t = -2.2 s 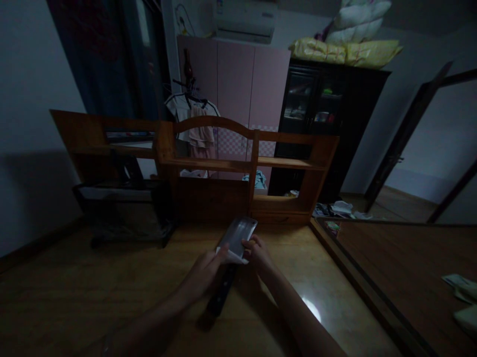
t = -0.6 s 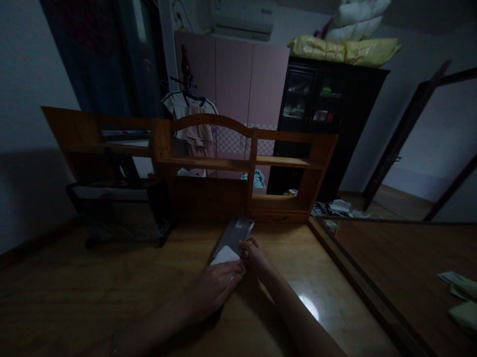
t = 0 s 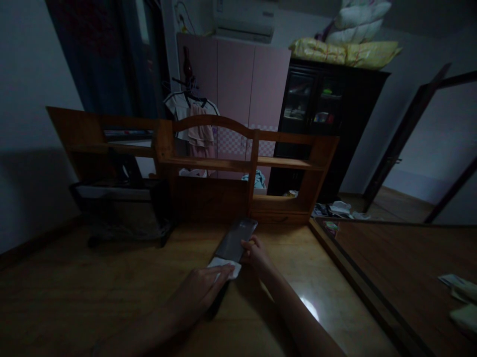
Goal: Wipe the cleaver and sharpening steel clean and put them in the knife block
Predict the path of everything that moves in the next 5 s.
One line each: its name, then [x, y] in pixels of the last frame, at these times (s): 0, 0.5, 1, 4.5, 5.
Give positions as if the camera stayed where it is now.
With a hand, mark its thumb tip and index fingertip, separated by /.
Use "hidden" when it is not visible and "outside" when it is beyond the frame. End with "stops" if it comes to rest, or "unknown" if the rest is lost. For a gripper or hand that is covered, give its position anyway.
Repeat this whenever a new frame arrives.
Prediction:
white cleaning wipe: [225, 268] [210, 287] hidden hidden hidden
left hand: [227, 275]/[239, 271] [220, 254]/[229, 264] unknown

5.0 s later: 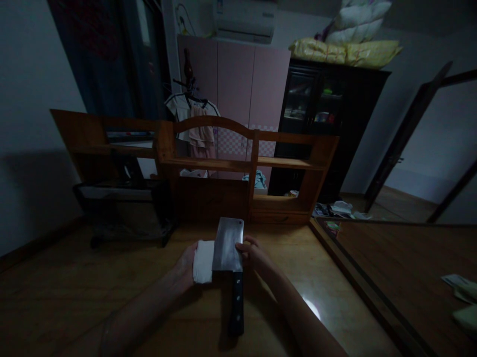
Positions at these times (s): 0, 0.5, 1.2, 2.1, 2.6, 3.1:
steel cleaver with black handle: [230, 258] [232, 258] [236, 249] [232, 249] [237, 248] [234, 250]
white cleaning wipe: hidden [227, 243] [221, 237] [226, 248] [217, 243] [219, 245]
right hand: [237, 245]/[240, 244] [239, 244]/[240, 240] [241, 237]/[245, 238] [238, 241]/[243, 241] [244, 236]/[249, 240] [239, 240]/[243, 243]

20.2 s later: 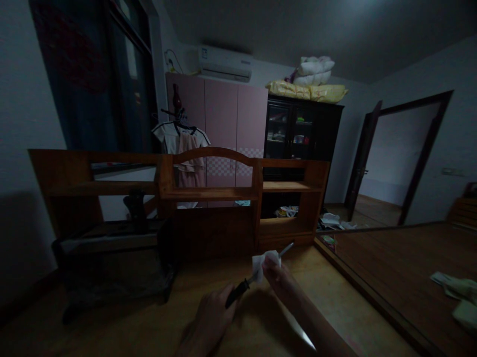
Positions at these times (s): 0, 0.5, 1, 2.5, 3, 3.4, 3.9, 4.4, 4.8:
white cleaning wipe: hidden [266, 268] [255, 278] [258, 273] [255, 276] [252, 278] [259, 269] [274, 258] [255, 273]

